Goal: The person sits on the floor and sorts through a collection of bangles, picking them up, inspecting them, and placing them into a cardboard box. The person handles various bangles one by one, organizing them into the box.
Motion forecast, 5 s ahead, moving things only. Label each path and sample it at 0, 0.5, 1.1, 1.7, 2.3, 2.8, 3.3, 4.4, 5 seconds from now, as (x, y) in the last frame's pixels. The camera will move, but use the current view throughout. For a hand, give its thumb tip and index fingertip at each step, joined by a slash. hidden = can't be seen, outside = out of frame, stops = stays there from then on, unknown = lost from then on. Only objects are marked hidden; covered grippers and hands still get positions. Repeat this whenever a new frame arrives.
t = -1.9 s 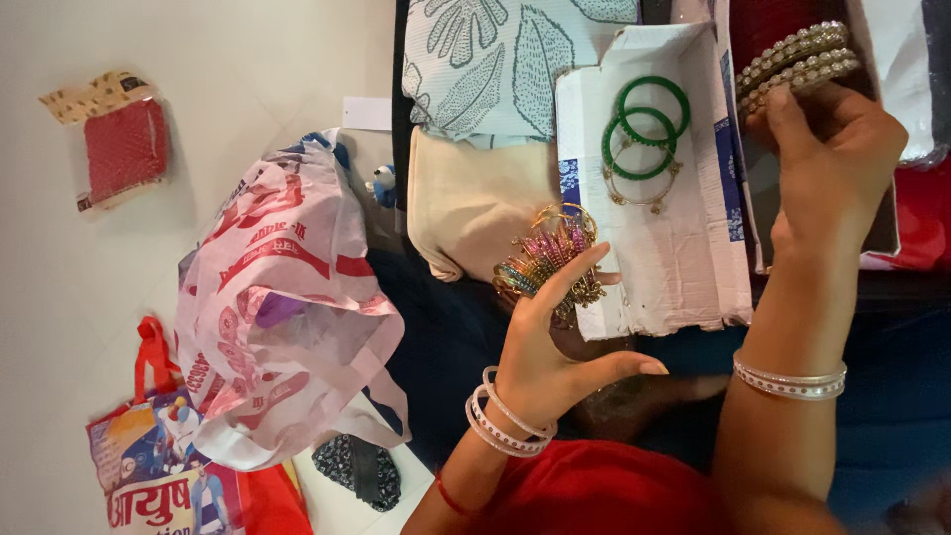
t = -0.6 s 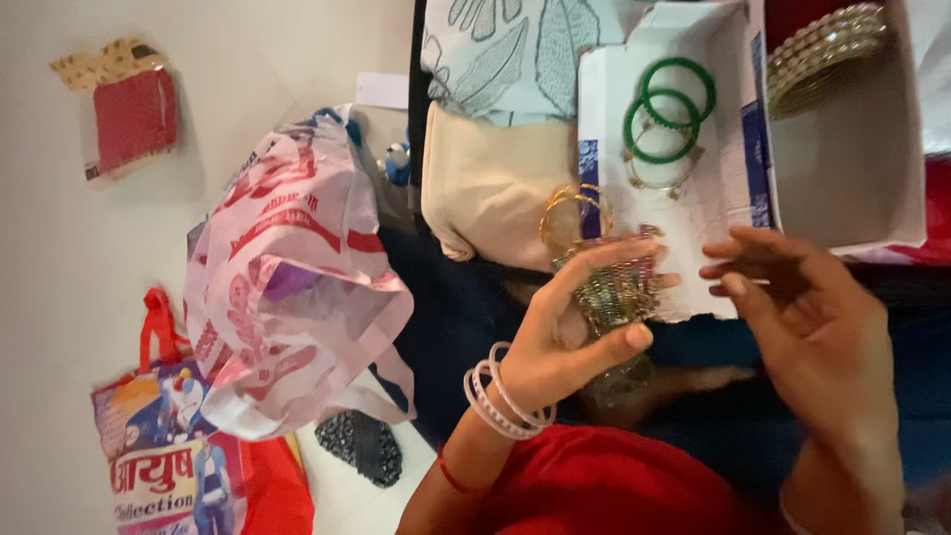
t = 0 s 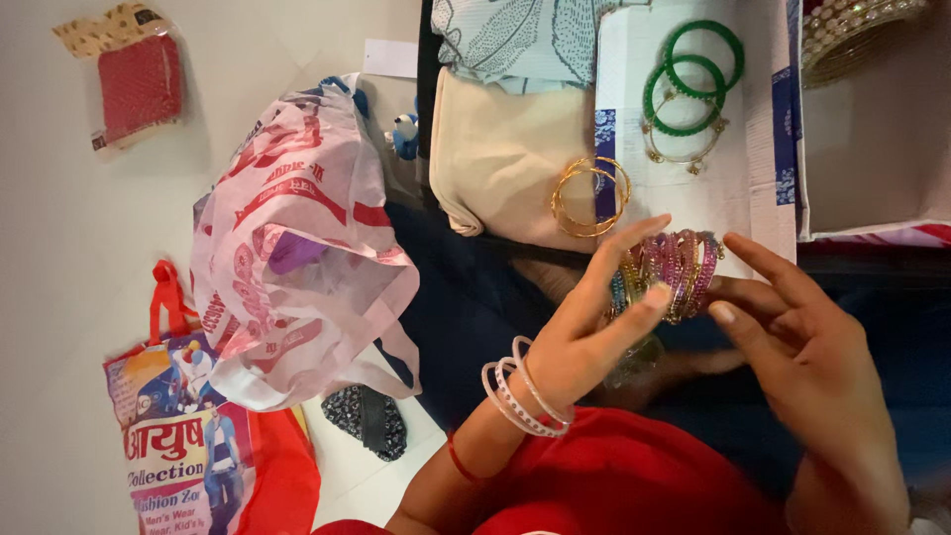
stack of multicolored bangles: (666, 276) (612, 278) (491, 250) (530, 245) (540, 256) (481, 242) (548, 219) (604, 133) (617, 123)
thin bangle with charms: (682, 135) (682, 135) (677, 129) (662, 221) (583, 254) (512, 216) hidden hidden hidden
gold bangle with colored stones: (591, 193) (591, 193) (591, 193) (591, 193) (591, 193) (605, 191) (686, 167) (692, 155) (692, 128)
gold bangle with colored stones: (587, 201) (587, 201) (587, 201) (587, 201) (587, 201) (596, 199) (636, 234) (636, 234) (698, 254)
left hand: (665, 296)/(664, 224) (654, 317)/(603, 217) (539, 265)/(482, 203) (558, 262)/(523, 195) (582, 268)/(534, 205) (513, 241)/(477, 211) (577, 231)/(580, 206) (701, 223)/(664, 109) (710, 192)/(666, 100)
right hand: (720, 318)/(733, 243) (726, 273)/(725, 219) (673, 180)/(676, 175) (684, 239)/(686, 213) (617, 298)/(604, 267) (624, 246)/(608, 218) (701, 195)/(690, 190) (712, 194)/(701, 162) (702, 298)/(697, 275)

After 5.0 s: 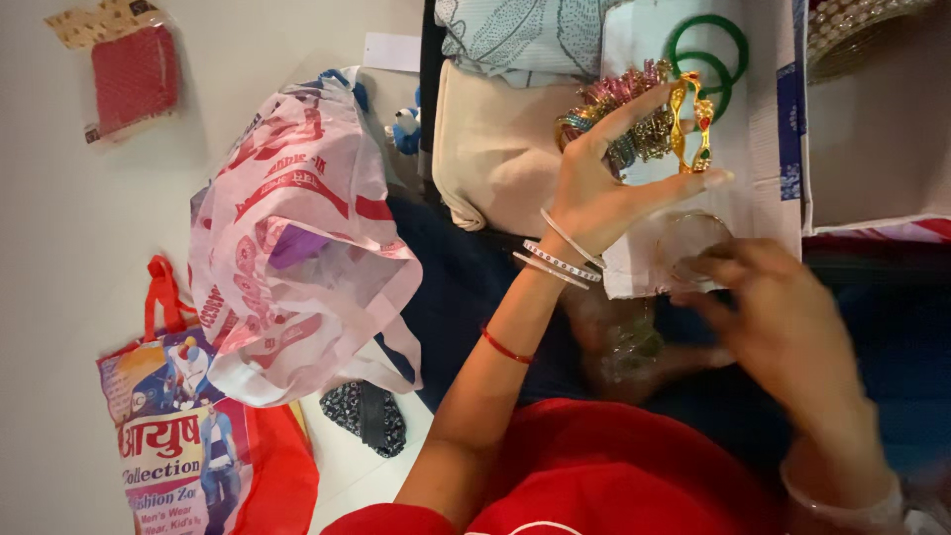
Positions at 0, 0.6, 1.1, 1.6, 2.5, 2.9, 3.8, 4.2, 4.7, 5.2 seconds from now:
stack of multicolored bangles: (617, 119) (606, 139) (627, 150) (627, 152) (620, 151) (613, 154) (622, 159) (607, 168) (605, 178) (609, 180)
gold bangle with colored stones: (689, 125) (675, 144) (692, 147) (692, 146) (695, 165) (688, 166) (700, 182) (871, 87) (859, 65) (863, 46)
gold bangle with colored stones: (694, 250) (760, 157) (722, 140) (712, 141) (717, 159) (711, 163) (719, 180) (871, 105) (862, 74) (866, 57)
left hand: (708, 187)/(664, 97) (692, 211)/(650, 108) (709, 212)/(667, 122) (707, 216)/(668, 125) (706, 232)/(668, 130) (698, 235)/(665, 138) (706, 248)/(681, 145) (702, 251)/(668, 153) (698, 255)/(663, 163) (702, 253)/(667, 163)
right hand: (698, 293)/(693, 270) (766, 214)/(776, 198) (719, 201)/(722, 179) (723, 203)/(727, 177) (736, 215)/(732, 189) (730, 223)/(714, 197) (721, 235)/(720, 217) (886, 131)/(881, 112) (866, 70)/(855, 75) (881, 64)/(867, 42)

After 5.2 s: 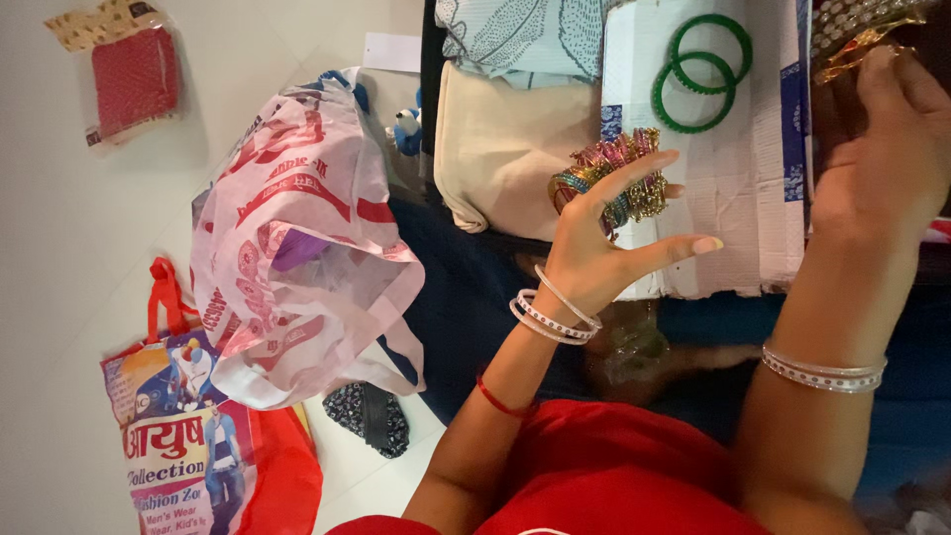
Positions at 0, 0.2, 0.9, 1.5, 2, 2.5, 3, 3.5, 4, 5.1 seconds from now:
stack of multicolored bangles: (612, 181) (611, 181) (608, 184) (609, 184) (607, 183) (606, 187) (605, 185) (633, 202) (677, 249) (590, 225)
gold bangle with colored stones: (868, 46) (870, 41) (859, 50) (863, 62) (866, 65) (856, 50) (858, 47) (843, 61) stops
gold bangle with colored stones: (871, 56) (870, 59) (867, 60) (870, 84) (867, 85) (859, 61) (859, 62) (846, 77) stops
pair of dark green bangles: (701, 73) (701, 73) (701, 73) (701, 73) (701, 73) (701, 73) (701, 73) (701, 73) (701, 73) (692, 114)
left hand: (706, 254)/(671, 164) (707, 253)/(671, 165) (703, 252)/(671, 164) (702, 249)/(673, 161) (700, 250)/(667, 164) (696, 250)/(667, 167) (696, 250)/(666, 168) (714, 271)/(685, 177) (713, 287)/(670, 189) (654, 254)/(637, 199)
right hand: (885, 63)/(872, 42) (869, 73)/(870, 33) (845, 84)/(853, 51) (874, 83)/(874, 62) (876, 98)/(888, 69) (856, 74)/(864, 40) (863, 94)/(869, 47) (791, 221)/(822, 168) (745, 274)/(745, 235) (674, 158)/(677, 126)

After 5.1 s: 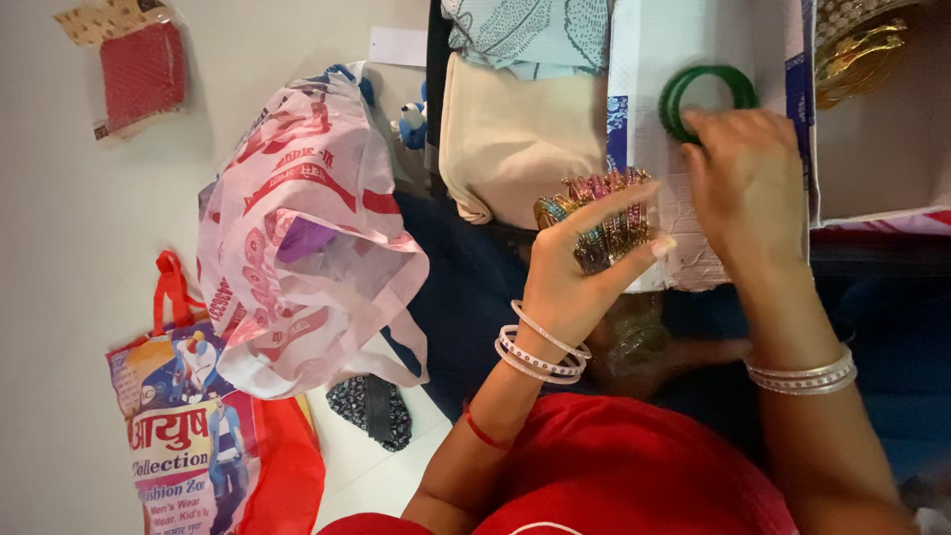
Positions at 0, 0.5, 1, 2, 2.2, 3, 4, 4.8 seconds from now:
stack of multicolored bangles: (602, 218) (610, 177) (636, 179) (628, 202) (626, 203) (623, 207) (641, 216) (868, 151)
pair of dark green bangles: (709, 104) (705, 204) (717, 230) (906, 111) (904, 104) (868, 94) (856, 103) (856, 103)
left hand: (667, 248)/(650, 192) (716, 270)/(666, 146) (731, 295)/(704, 182) (734, 297)/(693, 193) (732, 292)/(689, 195) (724, 287)/(688, 192) (717, 287)/(691, 194) (871, 211)/(884, 79)
right hand: (688, 151)/(692, 117) (726, 242)/(736, 200) (738, 271)/(749, 224) (881, 143)/(895, 133) (866, 116)/(905, 98) (845, 119)/(871, 76) (857, 179)/(918, 122) (899, 305)/(950, 238)

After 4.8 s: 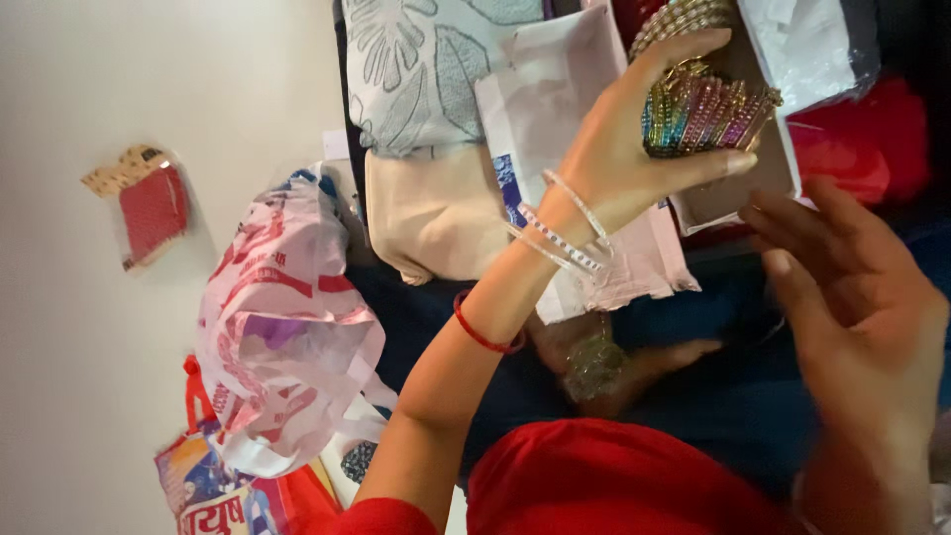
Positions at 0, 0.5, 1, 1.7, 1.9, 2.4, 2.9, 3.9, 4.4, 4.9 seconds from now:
stack of multicolored bangles: (706, 116) (762, 111) (786, 128) (761, 143) (762, 143) (752, 152) (767, 149) (762, 139) stops
white cardboard box lid: (576, 163) (576, 163) (576, 163) (576, 163) (576, 163) (576, 163) (576, 163) (576, 163) (576, 163) (625, 133)
left hand: (742, 170)/(712, 45) (723, 191)/(762, 38) (718, 188)/(796, 43) (719, 208)/(802, 35) (713, 208)/(804, 28) (708, 139)/(802, 8) (716, 155)/(813, 1) (565, 132)/(537, 53) (586, 222)/(526, 150) (579, 223)/(500, 170)
right hand: (778, 257)/(815, 182) (832, 268)/(867, 199) (849, 258)/(881, 186) (832, 251)/(861, 181) (829, 252)/(858, 180) (826, 256)/(856, 188) (830, 257)/(858, 189) (867, 254)/(911, 190) (639, 301)/(637, 249) (625, 310)/(599, 244)

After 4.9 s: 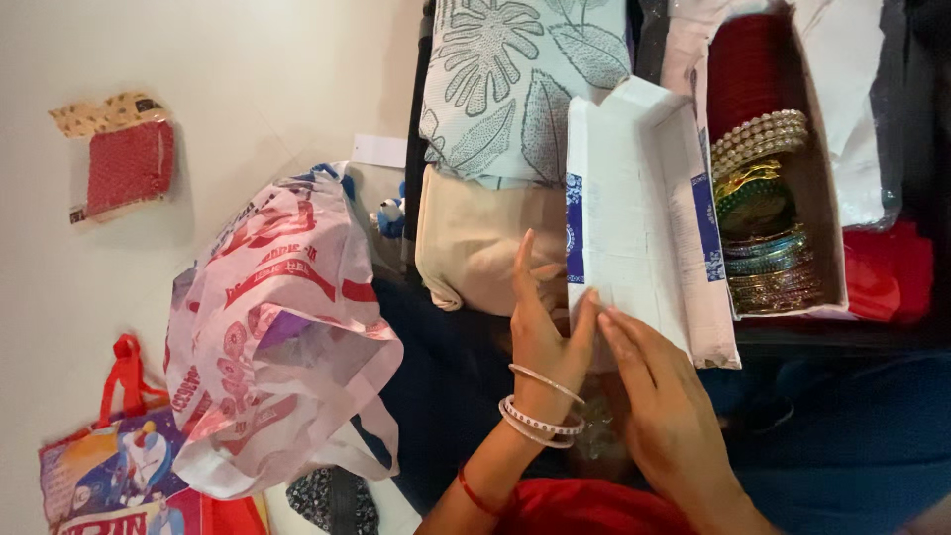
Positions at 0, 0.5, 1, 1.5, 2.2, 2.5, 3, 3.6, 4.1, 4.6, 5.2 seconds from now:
white cardboard box lid: (648, 223) (618, 200) (621, 200) (615, 199) (621, 204) (624, 206) (624, 198) stops
lime green bangles in plastic wrap: (597, 434) (597, 434) (597, 434) (597, 434) (616, 398) (613, 407) (673, 363) (724, 284) (718, 297) (710, 295) (675, 283)
left hand: (590, 294)/(524, 233) (559, 275)/(504, 225) (564, 272)/(507, 220) (544, 278)/(491, 242) (581, 431)/(591, 383) (593, 414)/(606, 384) (665, 351)/(661, 323) (719, 282)/(709, 236) (725, 309)/(716, 222) (694, 286)/(701, 256) (707, 292)/(686, 246)
right hand: (623, 384)/(609, 319) (659, 359)/(656, 338) (630, 338)/(631, 318) (625, 331)/(627, 296) (629, 339)/(630, 270) (628, 336)/(623, 275) (841, 283)/(870, 274) (743, 328)/(785, 281) (751, 340)/(752, 302) (732, 337)/(736, 312) (713, 362)/(767, 311)

